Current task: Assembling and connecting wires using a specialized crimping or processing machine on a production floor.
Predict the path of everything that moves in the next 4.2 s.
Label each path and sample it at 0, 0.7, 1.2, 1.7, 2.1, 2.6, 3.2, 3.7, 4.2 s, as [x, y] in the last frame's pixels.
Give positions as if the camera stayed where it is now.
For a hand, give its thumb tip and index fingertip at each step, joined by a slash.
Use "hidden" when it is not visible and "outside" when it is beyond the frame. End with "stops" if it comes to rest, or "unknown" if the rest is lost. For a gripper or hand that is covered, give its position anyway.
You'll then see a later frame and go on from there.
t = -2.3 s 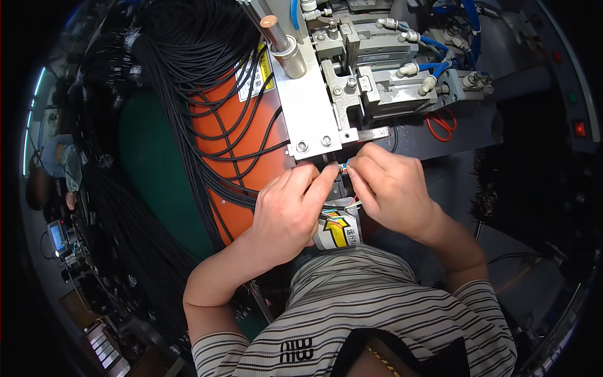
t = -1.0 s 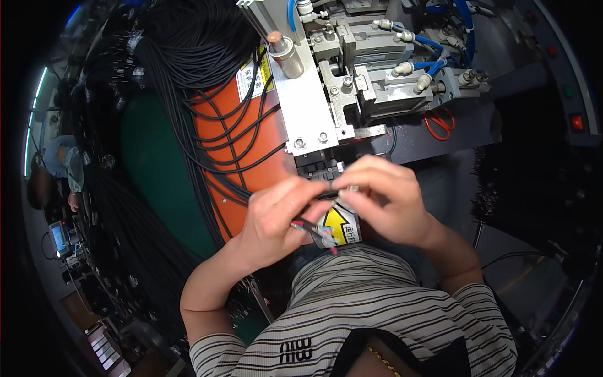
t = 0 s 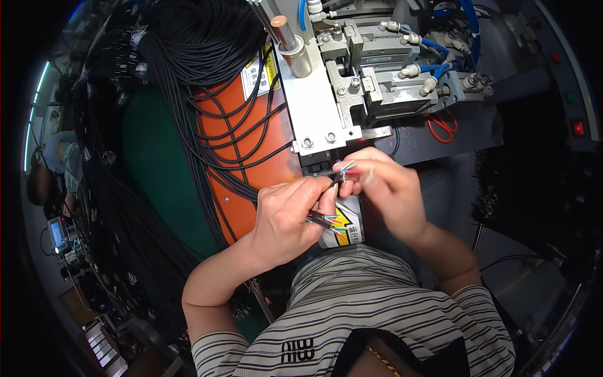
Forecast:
black cable with colored wire ends: [336, 177] [335, 181] [337, 185] [341, 175] [342, 172] [343, 170] [346, 168] [345, 167] [339, 169]
black cable with colored wire ends: [319, 217] [296, 190] [311, 194] [330, 216] [329, 213] [333, 219] [339, 214] [342, 211] [306, 213]
black cable with colored wire ends: [324, 223] [287, 193] [310, 208] [332, 222] [332, 219] hidden hidden hidden [308, 219]
left hand: [332, 191]/[330, 186] [322, 196]/[325, 208] [331, 205]/[328, 214] [319, 203]/[333, 175] [314, 208]/[335, 169] [321, 208]/[340, 172] [327, 200]/[342, 168] [323, 208]/[345, 168] [288, 194]/[311, 173]
right hand: [352, 181]/[338, 162] [349, 177]/[337, 173] [351, 180]/[345, 176] [357, 174]/[361, 171] [358, 174]/[361, 171] [357, 173]/[359, 171] [354, 174]/[358, 170] [358, 167]/[363, 166] [358, 168]/[356, 159]

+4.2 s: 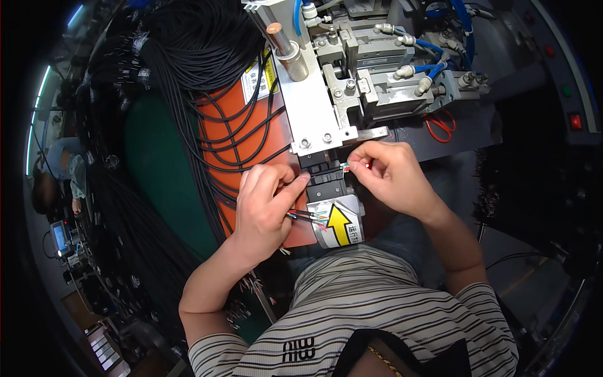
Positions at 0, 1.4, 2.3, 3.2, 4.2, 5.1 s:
black cable with colored wire ends: [305, 213] [343, 188] [335, 184] [341, 172] [343, 167] hidden
black cable with colored wire ends: [308, 219] [354, 232] [322, 223] [348, 222] [352, 216] [338, 174]
black cable with colored wire ends: hidden [319, 227] [308, 214] [325, 220] hidden [305, 209]
left hand: [288, 195]/[310, 174] [337, 197]/[340, 186] [336, 193]/[334, 190] [319, 202]/[339, 170] [324, 200]/[344, 168] [329, 192]/[328, 177]
right hand: [356, 168]/[354, 160] [350, 176]/[346, 174] [347, 194]/[337, 164] [355, 175]/[359, 173] [355, 169]/[356, 164] [352, 176]/[342, 169]

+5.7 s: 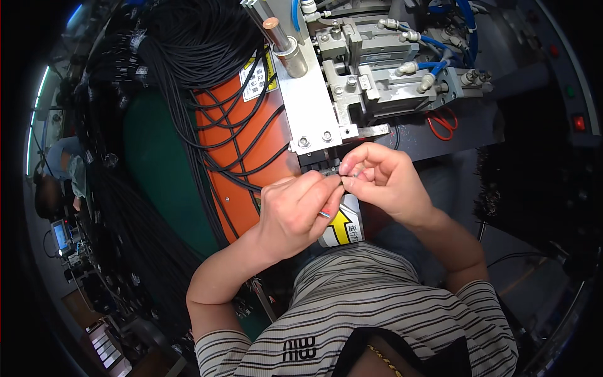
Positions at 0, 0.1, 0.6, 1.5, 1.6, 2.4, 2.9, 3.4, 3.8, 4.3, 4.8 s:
black cable with colored wire ends: [339, 179] [337, 173] [339, 173] [339, 173] [339, 173] [342, 172] [342, 175] [342, 169] [343, 169] [343, 165] [337, 168]
black cable with colored wire ends: [322, 214] [310, 209] [304, 204] hidden hidden [306, 201] [314, 209] [321, 216] [314, 217] [305, 218] [296, 220]
left hand: [335, 189]/[336, 180] [333, 187]/[333, 177] [333, 188]/[334, 184] [331, 188]/[332, 179] [333, 188]/[331, 178] [332, 188]/[336, 180] [334, 190]/[336, 180] [315, 201]/[335, 165] [323, 207]/[341, 170] [330, 197]/[342, 168] [297, 191]/[307, 173]
right hand: [345, 188]/[336, 174] [346, 192]/[337, 161] [354, 172]/[336, 167] [356, 170]/[358, 170] [355, 172]/[356, 170] [359, 172]/[346, 170] [355, 173]/[357, 171] [357, 170]/[358, 167] [353, 172]/[356, 169] [356, 172]/[357, 167] [352, 173]/[353, 165]

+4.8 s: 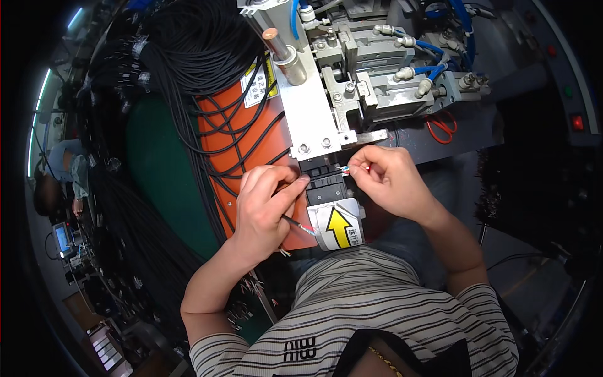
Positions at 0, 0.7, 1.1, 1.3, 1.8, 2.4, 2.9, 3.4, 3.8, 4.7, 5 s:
black cable with colored wire ends: [297, 223] [330, 190] [333, 179] [336, 181] [338, 188] [335, 183] [331, 174] [330, 174] [332, 172] [333, 175] [337, 174]
left hand: [298, 195]/[307, 177] [322, 198]/[328, 185] [325, 188]/[330, 174] [325, 189]/[331, 176] [335, 198]/[338, 186] [328, 190]/[328, 178] [321, 184]/[329, 182] [323, 184]/[330, 185] [329, 187]/[329, 181] [333, 186]/[327, 186] [328, 186]/[330, 178]
right hand: [352, 178]/[352, 170] [337, 190]/[335, 184] [341, 185]/[338, 178] [347, 176]/[336, 173] [344, 188]/[341, 183] [340, 191]/[335, 172] [348, 174]/[338, 165] [348, 170]/[340, 162] [349, 171]/[343, 162] [341, 180]/[342, 171] [353, 176]/[355, 170]

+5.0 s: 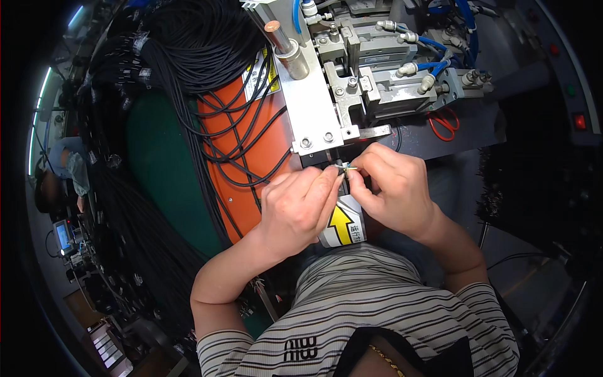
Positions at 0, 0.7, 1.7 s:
left hand: [330, 182]/[333, 174] [327, 192]/[335, 171] [323, 196]/[341, 168]

